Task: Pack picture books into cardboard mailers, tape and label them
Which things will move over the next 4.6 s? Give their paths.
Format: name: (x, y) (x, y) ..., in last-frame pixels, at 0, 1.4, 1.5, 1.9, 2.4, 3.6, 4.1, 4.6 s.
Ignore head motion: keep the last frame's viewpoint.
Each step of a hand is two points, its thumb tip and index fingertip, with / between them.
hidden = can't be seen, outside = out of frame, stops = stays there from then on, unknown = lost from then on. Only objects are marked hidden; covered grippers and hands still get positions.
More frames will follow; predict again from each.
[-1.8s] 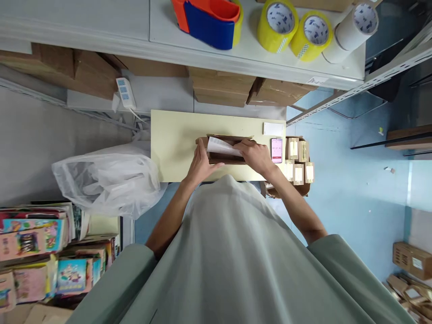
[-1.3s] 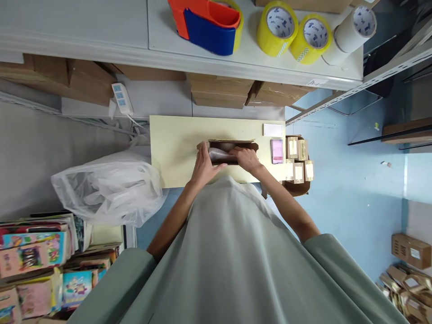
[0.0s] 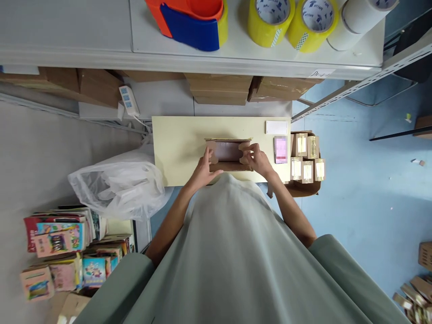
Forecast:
left hand: (223, 170)/(207, 143) (214, 154)/(210, 143) (213, 155)/(210, 144) (212, 153)/(211, 145) (212, 153)/(212, 149) (213, 151)/(212, 150) (213, 153)/(212, 151) (202, 147)/(202, 143)

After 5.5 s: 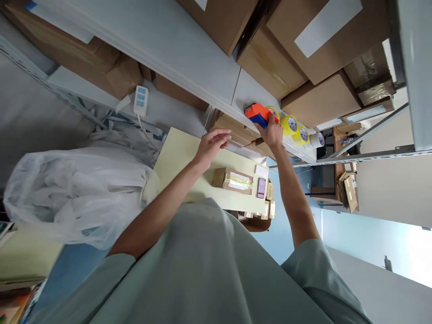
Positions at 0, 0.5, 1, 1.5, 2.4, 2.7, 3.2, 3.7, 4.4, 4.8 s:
orange and blue tape dispenser: (261, 116) (244, 178) (244, 189) (241, 192) (245, 195) (252, 187) (263, 176) (252, 176) (251, 182) (267, 187)
left hand: (229, 134)/(228, 132) (226, 172)/(227, 166) (230, 180)/(231, 183) (226, 182)/(229, 185) (231, 187)/(229, 190) (232, 179)/(230, 182) (221, 175)/(216, 173) unknown
right hand: (255, 120)/(264, 116) (239, 188)/(244, 176) (241, 200)/(247, 186) (241, 202)/(244, 189) (240, 198)/(252, 198) (246, 190)/(262, 192) (256, 176)/(272, 181) (246, 175)/(262, 180) (245, 184)/(259, 184) (261, 187)/(275, 191)

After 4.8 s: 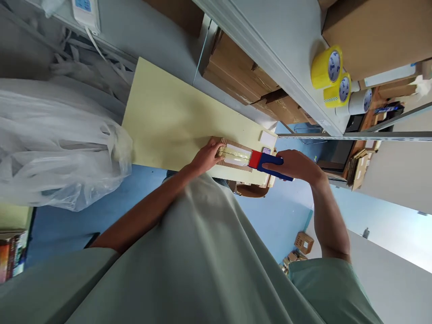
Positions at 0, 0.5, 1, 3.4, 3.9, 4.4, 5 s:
small cardboard box with white labels: (234, 155) (234, 157) (232, 156) (219, 138) (198, 137) (204, 141) (202, 139)
orange and blue tape dispenser: (269, 165) (256, 167) (253, 166) (252, 153) (228, 170) (231, 172) (228, 161)
left hand: (221, 158)/(225, 148) (213, 159)/(219, 147) (219, 147)/(215, 146) (196, 143)/(195, 143) (172, 152)/(172, 150) (217, 137)/(216, 127) (227, 139)/(227, 128)
right hand: (261, 165)/(278, 171) (253, 167)/(260, 169) (252, 166)/(255, 167) (254, 153)/(243, 155) (225, 174)/(232, 169) (225, 179)/(232, 171) (224, 169)/(228, 159)

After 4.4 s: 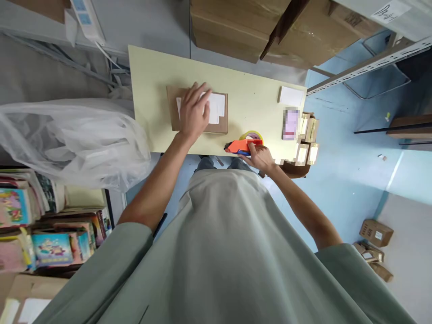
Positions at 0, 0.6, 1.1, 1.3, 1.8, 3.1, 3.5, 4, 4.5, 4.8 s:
small cardboard box with white labels: (198, 111) (198, 109) (200, 112) (200, 113) (200, 112) (204, 115) (198, 118) stops
orange and blue tape dispenser: (244, 146) (241, 134) (243, 133) (243, 133) (244, 133) (250, 112) (242, 110) (221, 139) (247, 113) (241, 106)
left hand: (211, 101)/(211, 91) (227, 104)/(227, 91) (226, 107)/(229, 95) (229, 108)/(231, 94) (229, 109)/(234, 94) (227, 127)/(231, 118) (204, 97)/(188, 83) (225, 116)/(222, 104) stops
right hand: (238, 154)/(246, 144) (237, 143)/(241, 132) (239, 143)/(243, 131) (239, 143)/(243, 130) (239, 143)/(243, 131) (246, 120)/(248, 112) (240, 120)/(240, 110) (225, 144)/(220, 144) (246, 121)/(243, 115) (243, 113)/(238, 106)

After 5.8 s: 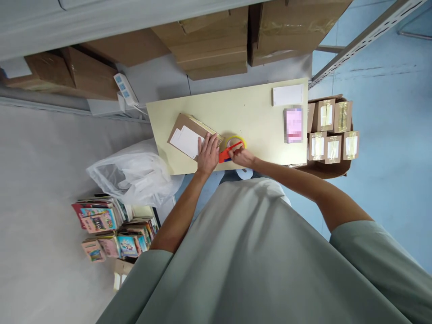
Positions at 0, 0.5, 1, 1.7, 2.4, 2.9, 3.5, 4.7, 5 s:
small cardboard box with white labels: (193, 140) (196, 138) (193, 139) (191, 142) (192, 141) (192, 143) (168, 151) (203, 143) (200, 139)
orange and blue tape dispenser: (232, 149) (242, 122) (231, 134) (223, 150) (238, 120) (233, 117) outside outside outside
left hand: (218, 147)/(221, 137) (220, 149)/(222, 139) (216, 151)/(219, 152) (215, 139)/(220, 133) (217, 142)/(219, 134) (216, 142)/(222, 134) (161, 59)/(138, 13) (197, 120)/(197, 120) (179, 118)/(186, 118)
right hand: (237, 154)/(233, 151) (243, 130)/(241, 124) (236, 140)/(231, 136) (223, 156)/(220, 155) (233, 129)/(237, 122) (226, 125)/(226, 123) (127, 8)/(183, 3) (223, 139)/(220, 140) (221, 144)/(220, 138)

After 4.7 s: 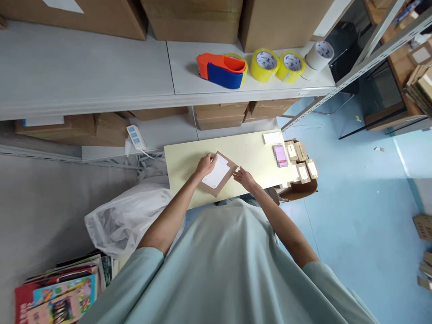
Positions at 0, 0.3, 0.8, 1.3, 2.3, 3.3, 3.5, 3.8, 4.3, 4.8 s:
small cardboard box with white labels: (217, 174) (222, 168) (231, 164) (231, 165) (200, 160) (224, 159) (244, 159) (250, 162) (253, 162) (238, 160)
left hand: (217, 155)/(214, 156) (214, 152)/(212, 154) (222, 166)/(219, 167) (222, 168)/(220, 169) (214, 172)/(217, 161) (221, 152)/(218, 158) (238, 156)/(239, 166) (243, 160)/(246, 168) (243, 162)/(245, 171) (234, 176)/(232, 173)
right hand: (240, 166)/(234, 169) (246, 167)/(240, 165) (254, 163)/(249, 162) (235, 159)/(245, 156) (234, 165)/(231, 171) (248, 160)/(245, 166) (269, 154)/(263, 158) (272, 153)/(268, 161) (276, 155)/(269, 155) (264, 164)/(258, 162)

